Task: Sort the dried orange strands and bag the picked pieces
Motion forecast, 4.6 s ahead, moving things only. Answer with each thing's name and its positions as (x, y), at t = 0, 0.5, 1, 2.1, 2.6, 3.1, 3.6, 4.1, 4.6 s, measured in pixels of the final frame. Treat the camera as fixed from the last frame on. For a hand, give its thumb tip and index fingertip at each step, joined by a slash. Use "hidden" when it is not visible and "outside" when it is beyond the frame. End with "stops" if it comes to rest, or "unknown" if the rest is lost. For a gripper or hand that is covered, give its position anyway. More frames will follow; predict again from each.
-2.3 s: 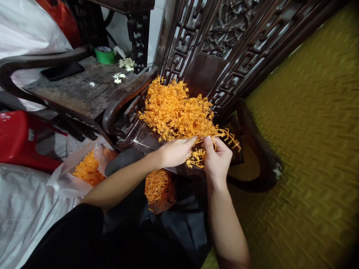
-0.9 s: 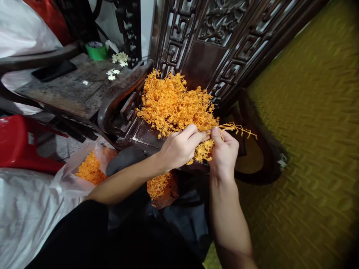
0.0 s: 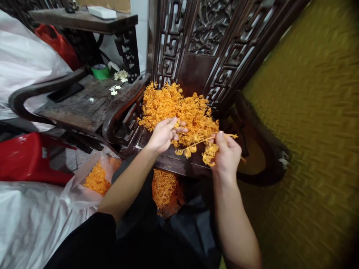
orange branching sprig: (209, 146) (206, 149) (226, 145) (229, 145) (221, 140) (223, 141) (226, 141) (224, 136) (215, 139)
handful of small orange florets: (177, 126) hidden hidden (182, 137) (186, 131) (175, 133) (186, 144) (182, 141) (161, 124)
left hand: (175, 118)/(174, 123) (196, 140)/(192, 139) (178, 125)/(183, 122) (191, 140)/(195, 133) (186, 128)/(185, 129) (183, 131)/(189, 131) (199, 143)/(192, 152) (192, 140)/(196, 140) (171, 115)/(170, 125)
right hand: (222, 133)/(215, 140) (210, 134)/(205, 142) (242, 134)/(234, 140) (247, 131)/(237, 137) (238, 129)/(227, 136) (237, 131)/(224, 133) (234, 131)/(224, 131) (230, 130)/(221, 132) (204, 136)/(197, 138)

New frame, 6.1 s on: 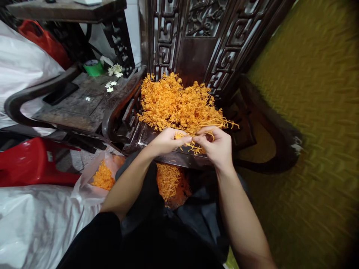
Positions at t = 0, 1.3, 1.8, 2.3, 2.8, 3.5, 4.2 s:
orange branching sprig: (205, 136) (211, 137) (216, 138) (219, 133) (230, 132) (236, 119) (219, 130)
handful of small orange florets: (179, 136) (181, 133) (158, 118) (178, 130) (183, 133) (173, 131) (186, 136)
left hand: (195, 141)/(185, 147) (193, 128)/(192, 137) (173, 113)/(171, 120) (188, 132)/(191, 127) (198, 133)/(190, 137) (168, 114)/(166, 119) (201, 138)/(196, 137)
right hand: (192, 137)/(197, 134) (198, 130)/(201, 128) (206, 129)/(211, 128) (203, 129)/(209, 121) (199, 128)/(206, 123) (220, 121)/(227, 120) (199, 132)/(202, 127)

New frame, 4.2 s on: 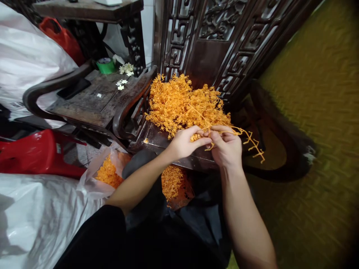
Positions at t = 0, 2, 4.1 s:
left hand: (210, 140)/(205, 139) (129, 155)/(125, 162) (172, 121)/(173, 102)
right hand: (210, 134)/(212, 129) (190, 203)/(191, 198) unknown

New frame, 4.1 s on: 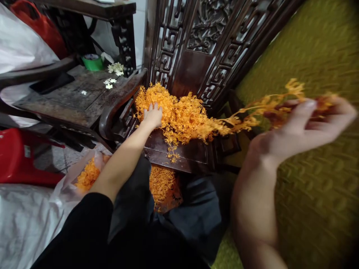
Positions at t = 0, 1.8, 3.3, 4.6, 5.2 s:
orange branching sprig: hidden (190, 125) (172, 138) (180, 135) (171, 131)
left hand: (162, 123)/(162, 105) (191, 116)/(186, 124) (187, 116)/(181, 120) (189, 103)/(180, 111) (181, 110)/(176, 114)

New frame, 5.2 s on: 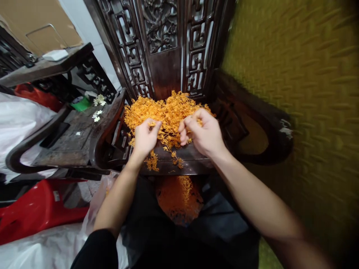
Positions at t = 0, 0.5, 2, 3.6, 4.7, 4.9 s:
orange branching sprig: (156, 146) (153, 149) (158, 145) (168, 138) (174, 147) (172, 143)
left hand: (158, 122)/(156, 127) (163, 122)/(159, 128) (159, 129)/(153, 118) (162, 126)/(162, 128) (166, 144)/(162, 150) (167, 143)/(162, 150)
right hand: (188, 115)/(187, 118) (219, 110)/(207, 115) (171, 139)/(174, 142) (192, 111)/(192, 125) (206, 105)/(204, 107) (187, 120)/(181, 117)

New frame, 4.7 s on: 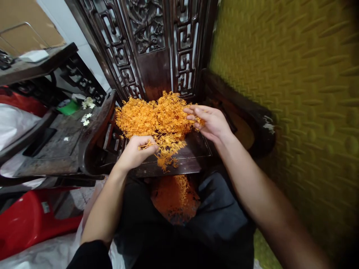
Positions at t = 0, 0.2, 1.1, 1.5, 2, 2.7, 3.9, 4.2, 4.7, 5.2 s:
orange branching sprig: (165, 148) (164, 145) (160, 146) (154, 140) (154, 135) (160, 140) (161, 143) (147, 139) (161, 152) (158, 150)
left hand: (158, 146)/(154, 153) (158, 145)/(154, 152) (145, 136)/(144, 143) (137, 136)/(133, 142) (133, 124)/(133, 133) (124, 119)/(103, 110) (150, 125)/(148, 130) (130, 123)/(130, 127) (153, 133)/(150, 137) (146, 127)/(145, 132)
right hand: (195, 105)/(193, 107) (176, 121)/(171, 118) (185, 118)/(182, 119) (193, 107)/(201, 116) (180, 122)/(174, 119) (167, 130)/(169, 131) (169, 127)/(174, 133) (194, 106)/(197, 115) (163, 128)/(170, 130) (179, 117)/(175, 114)

